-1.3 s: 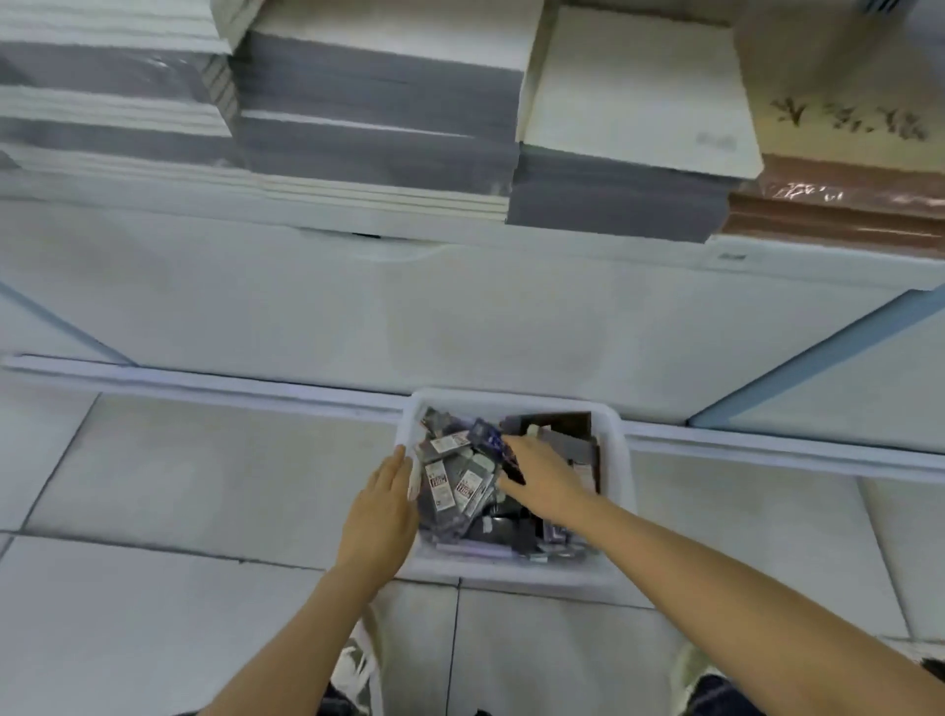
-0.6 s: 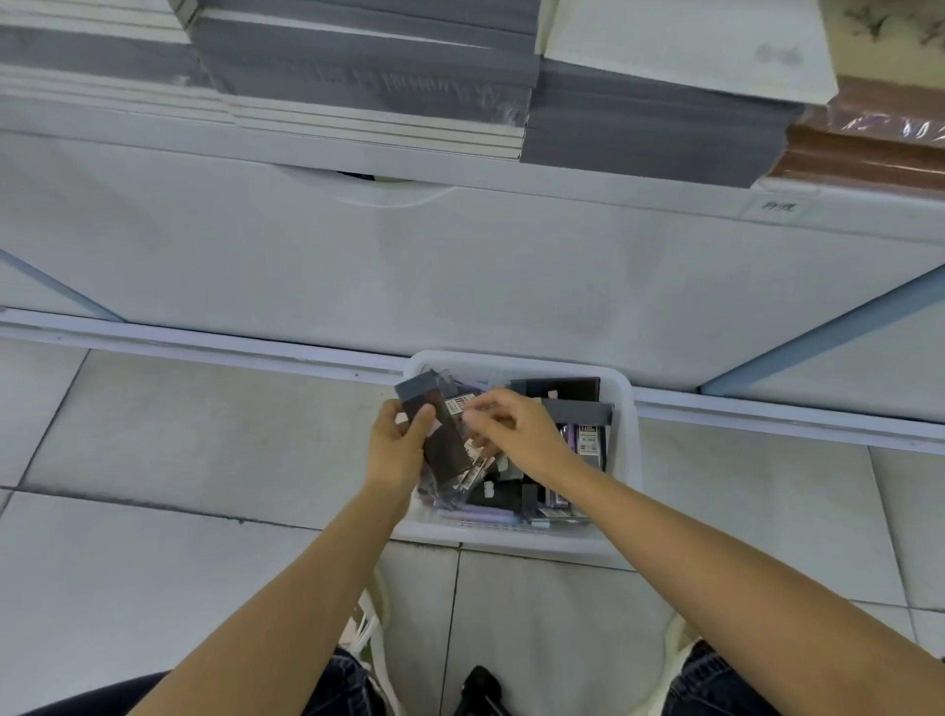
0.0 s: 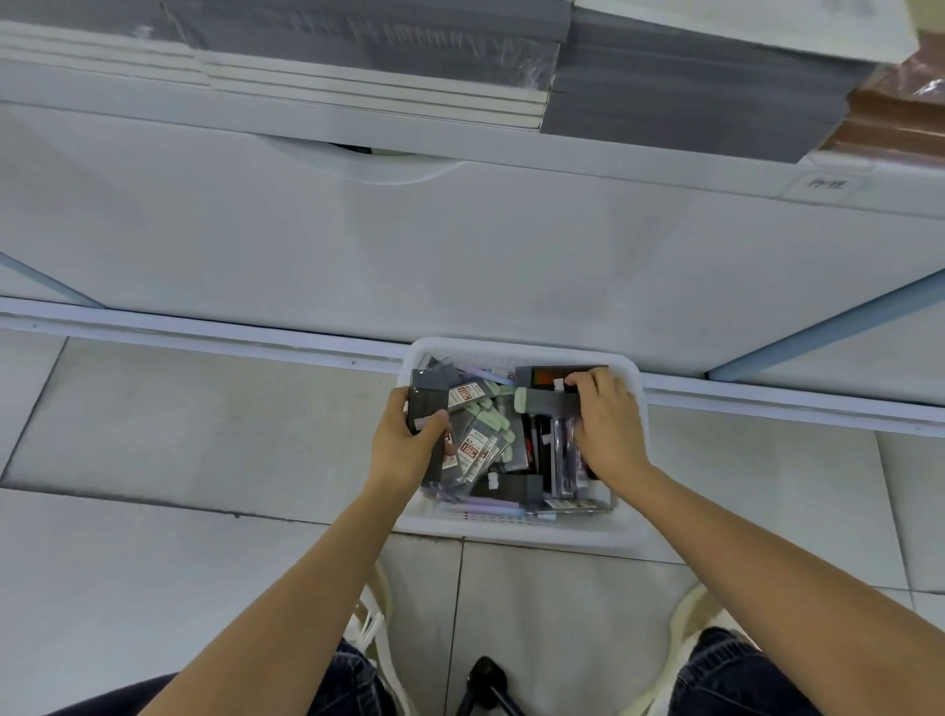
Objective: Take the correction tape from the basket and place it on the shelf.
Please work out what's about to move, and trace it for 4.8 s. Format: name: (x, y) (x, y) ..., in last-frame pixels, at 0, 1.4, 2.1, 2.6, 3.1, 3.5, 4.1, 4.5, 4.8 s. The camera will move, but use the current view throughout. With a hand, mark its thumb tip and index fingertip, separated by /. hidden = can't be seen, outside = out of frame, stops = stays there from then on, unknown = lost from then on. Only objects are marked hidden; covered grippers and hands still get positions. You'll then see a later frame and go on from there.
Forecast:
black case with purple artwork: (427, 418) (436, 351) outside hidden hidden hidden hidden hidden hidden
black case with purple artwork: hidden (503, 358) (503, 58) hidden hidden hidden hidden hidden hidden
green-capped grey case: (548, 402) (464, 375) (371, 32) hidden hidden hidden hidden hidden hidden
left hand: (439, 410)/(430, 397) (474, 358)/(467, 355) outside unknown
right hand: (584, 420)/(572, 381) (508, 388)/(520, 369) outside unknown

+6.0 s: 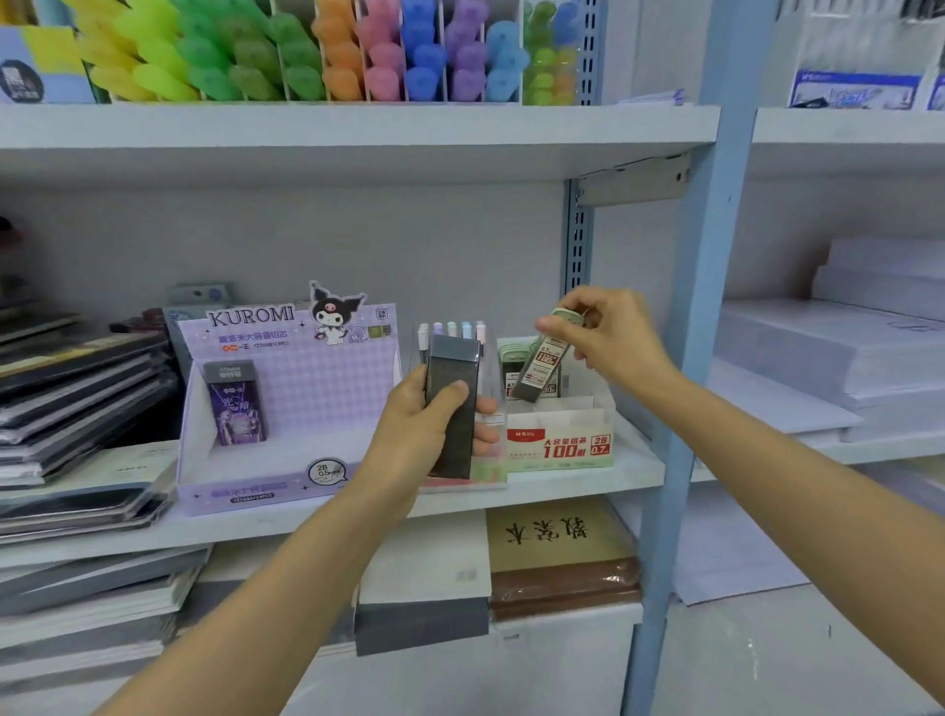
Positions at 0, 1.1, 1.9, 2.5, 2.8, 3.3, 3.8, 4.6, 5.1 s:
black case with purple artwork: (450, 406) (316, 415) (222, 411) (229, 413) stops
left hand: (459, 378)/(468, 375) (312, 383)/(316, 390) (226, 532)/(224, 474) (226, 532)/(226, 460) (206, 593)/(218, 533) outside outside outside outside
right hand: (535, 321)/(551, 326) (324, 343)/(297, 319) (197, 366)/(226, 364) (218, 392)/(217, 367) (199, 465)/(193, 461) outside outside outside outside

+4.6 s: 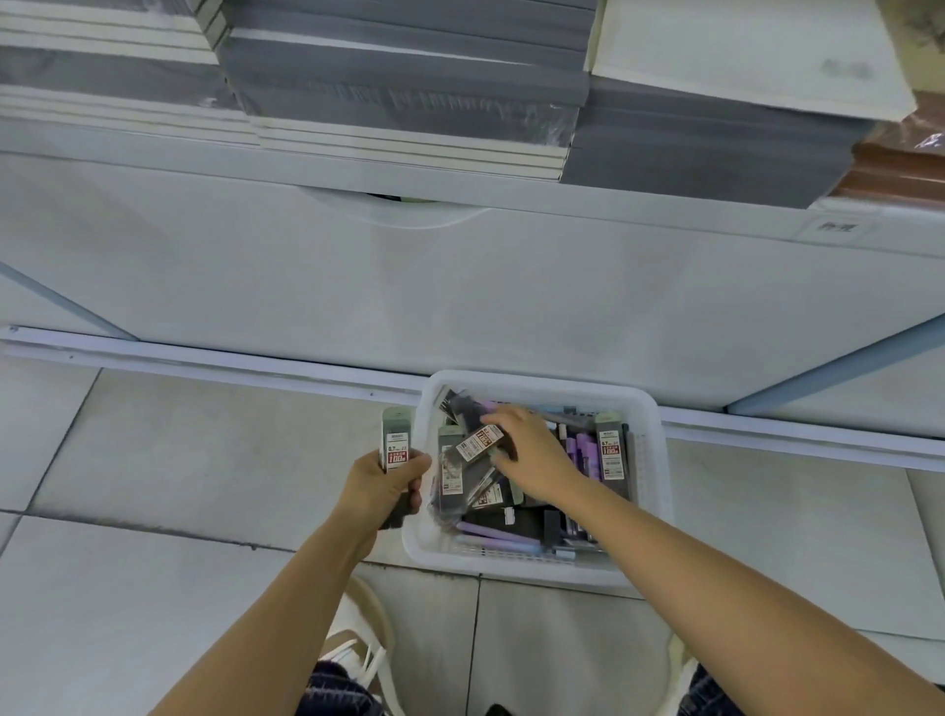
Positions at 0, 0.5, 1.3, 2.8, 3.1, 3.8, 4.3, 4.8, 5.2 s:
bunch of green-capped grey cases: (396, 461) (395, 466) (430, 435) hidden hidden hidden hidden hidden hidden
left hand: (429, 458)/(422, 465) (427, 456)/(416, 474) (450, 436)/(453, 453) unknown
right hand: (492, 451)/(481, 417) (473, 471)/(489, 433) (527, 432)/(545, 425) unknown

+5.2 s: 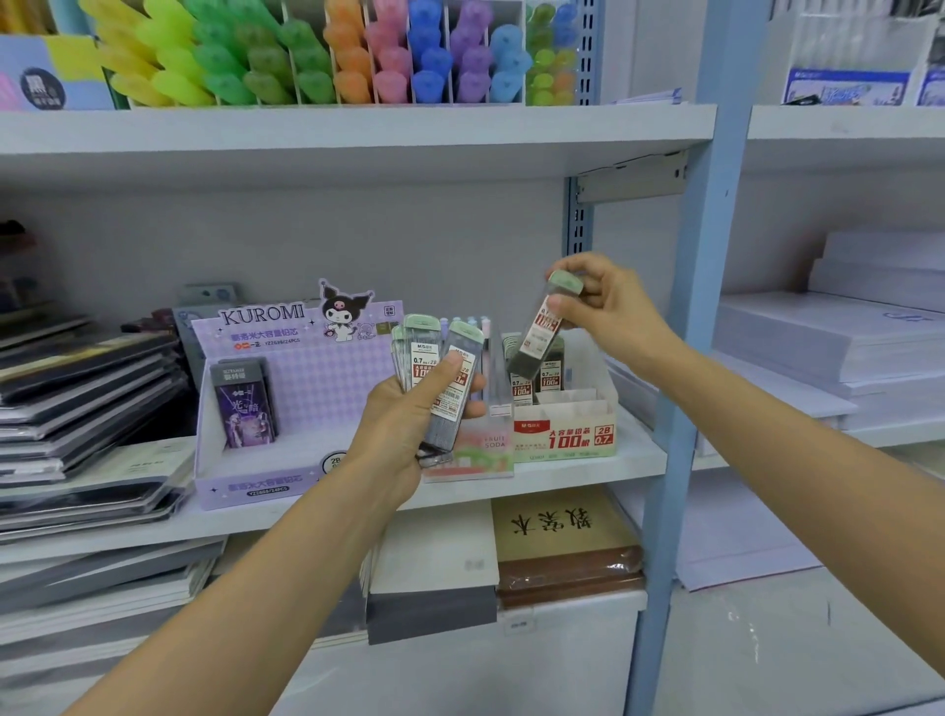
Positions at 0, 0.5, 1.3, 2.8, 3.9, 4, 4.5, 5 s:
bunch of green-capped grey cases: (440, 384) (457, 392) (463, 378) (467, 394) (512, 389) (522, 388) (574, 338) (562, 371)
green-capped grey case: (543, 325) (522, 374) stops
green-capped grey case: hidden hidden (497, 388) (564, 358) (564, 386) (564, 386) hidden hidden
left hand: (461, 352)/(468, 363) (486, 366)/(489, 377) (479, 354)/(496, 366) (494, 386)/(491, 371) (492, 346)/(520, 352) (501, 353)/(529, 355) (535, 462)/(542, 402) (537, 464)/(545, 402)
right hand: (551, 302)/(548, 280) (524, 349)/(515, 328) (512, 343)/(500, 330) (561, 332)/(551, 324) (518, 343)/(501, 321) (528, 343)/(514, 328) (585, 305)/(577, 291) (555, 356)/(543, 342)

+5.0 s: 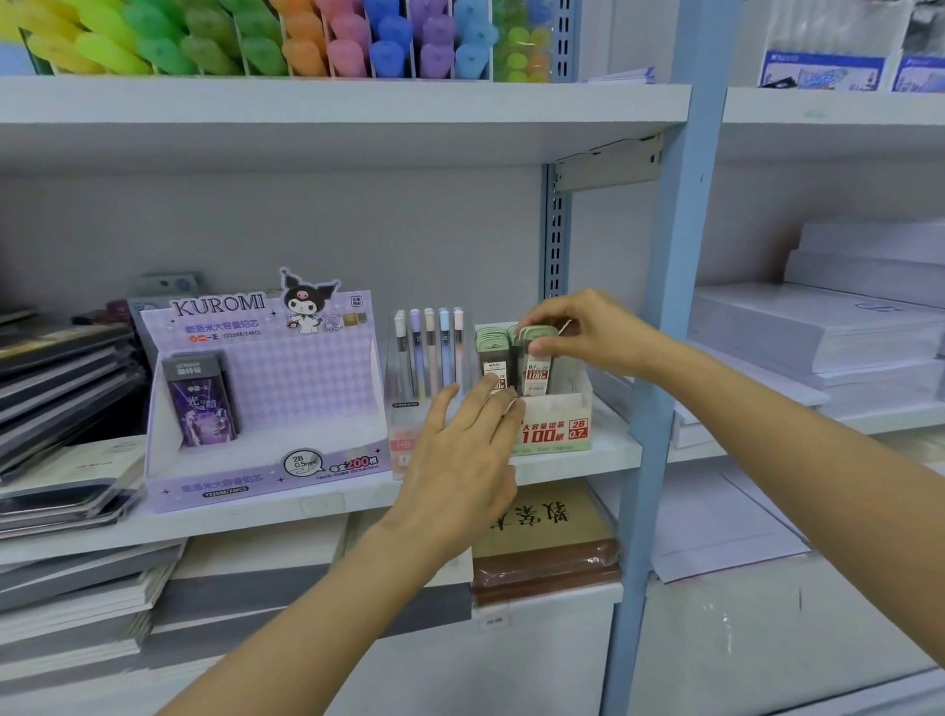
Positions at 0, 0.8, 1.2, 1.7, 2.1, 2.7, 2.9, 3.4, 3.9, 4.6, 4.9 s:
left hand: (508, 459)/(517, 395) (358, 656)/(376, 620) outside outside outside outside outside outside outside outside outside
right hand: (528, 347)/(516, 333) (366, 586)/(377, 601) outside outside outside outside outside outside outside outside outside

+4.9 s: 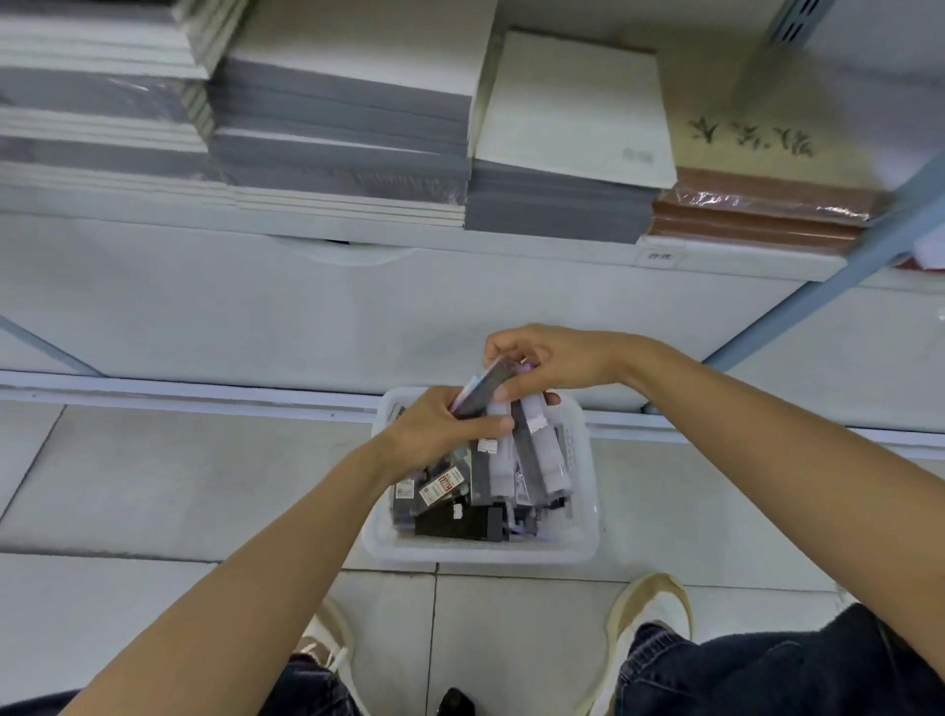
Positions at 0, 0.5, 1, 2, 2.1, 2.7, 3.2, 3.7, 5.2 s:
bunch of pastel pens and a grey case: (422, 399) (372, 323) (89, 3) outside outside outside outside outside outside
purple Kuromi case: (540, 443) (469, 280) outside outside outside outside outside outside hidden
purple Kuromi case: (493, 455) (415, 362) (189, 76) outside outside outside outside outside hidden
left hand: (509, 423)/(488, 431) (439, 306)/(416, 338) outside/(271, 21) outside outside outside outside outside unknown
right hand: (497, 396)/(496, 384) (459, 229)/(451, 232) outside outside unknown

